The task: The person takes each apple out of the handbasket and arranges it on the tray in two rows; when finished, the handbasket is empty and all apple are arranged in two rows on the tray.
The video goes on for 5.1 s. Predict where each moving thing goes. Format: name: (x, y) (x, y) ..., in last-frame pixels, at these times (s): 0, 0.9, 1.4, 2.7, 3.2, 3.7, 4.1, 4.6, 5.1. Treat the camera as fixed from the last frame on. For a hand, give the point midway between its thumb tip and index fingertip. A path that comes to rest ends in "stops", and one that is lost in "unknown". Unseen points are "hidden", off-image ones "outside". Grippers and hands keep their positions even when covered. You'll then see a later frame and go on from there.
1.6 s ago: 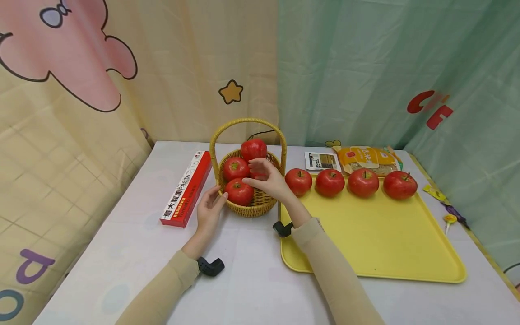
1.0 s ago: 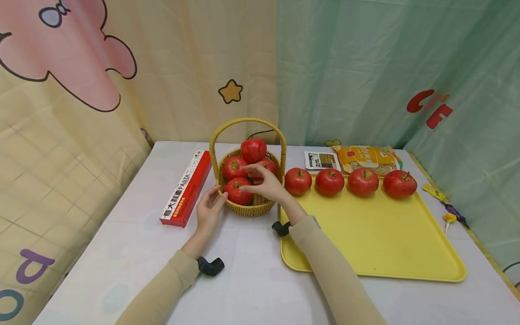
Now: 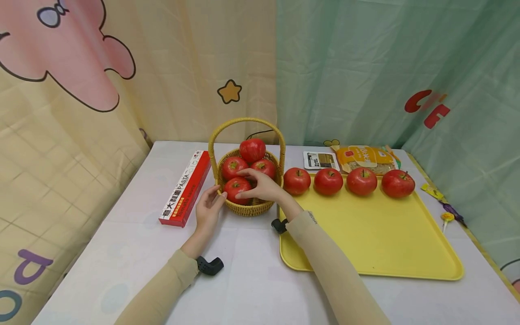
red apple: (238, 190) (238, 190) (238, 190) (255, 183) (298, 213) (299, 227) stops
right hand: (235, 185) (233, 188) (233, 188) (252, 181) (296, 212) (297, 227) (294, 211) (260, 165) (246, 152)

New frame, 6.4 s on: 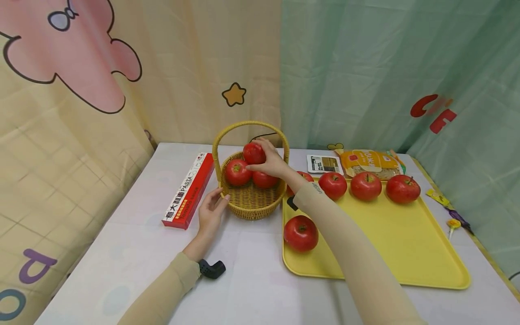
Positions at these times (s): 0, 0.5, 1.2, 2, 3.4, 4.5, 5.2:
red apple: (265, 178) (265, 178) (265, 183) (264, 188) (263, 191) (344, 211) (344, 233)
red apple: (255, 153) (255, 157) (255, 166) stops
right hand: (248, 153) (247, 157) (250, 173) (255, 184) (254, 192) (335, 210) (336, 233)

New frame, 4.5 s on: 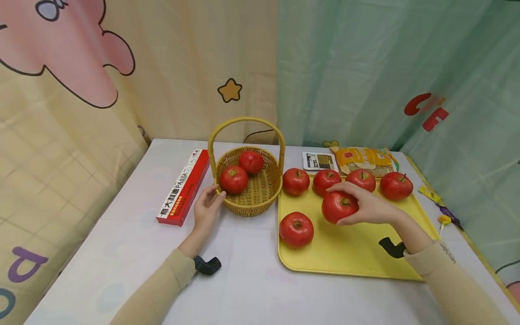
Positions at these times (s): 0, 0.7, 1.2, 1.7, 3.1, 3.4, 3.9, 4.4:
red apple: (340, 208) (339, 230) stops
right hand: (331, 207) (331, 230) (296, 167) (261, 148) (233, 167) (231, 168) stops

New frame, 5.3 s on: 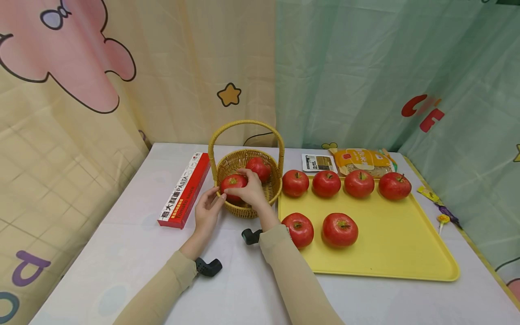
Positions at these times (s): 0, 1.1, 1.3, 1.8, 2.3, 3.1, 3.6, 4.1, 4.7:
red apple: (233, 188) (233, 189) (233, 189) (233, 189) (233, 188) (263, 175) (365, 189) (384, 228) (382, 231)
right hand: (230, 180) (229, 183) (228, 184) (229, 184) (227, 184) (260, 170) (365, 183) (385, 221) (383, 225)

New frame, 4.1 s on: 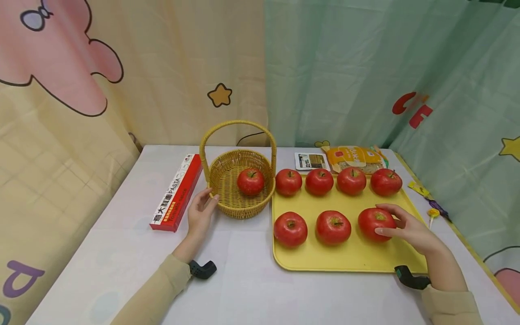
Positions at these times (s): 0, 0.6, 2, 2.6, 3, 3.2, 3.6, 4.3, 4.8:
right hand: (378, 217) (376, 221) (264, 164) (246, 162) (243, 163) (242, 163) (241, 164) (241, 168) (241, 170)

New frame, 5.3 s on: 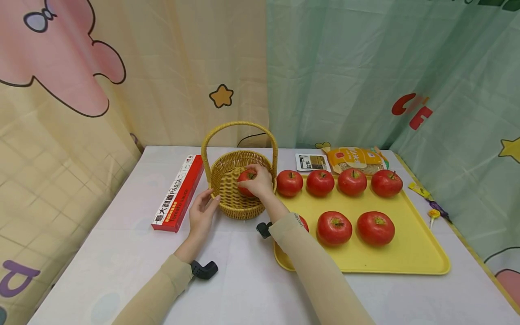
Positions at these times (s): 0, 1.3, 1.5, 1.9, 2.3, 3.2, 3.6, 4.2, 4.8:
red apple: (249, 182) (236, 189) (235, 189) (235, 189) (234, 189) (237, 186) (284, 188) (419, 204) (418, 228)
right hand: (240, 175) (228, 186) (228, 186) (227, 188) (227, 187) (232, 182) (281, 184) (418, 197) (420, 222)

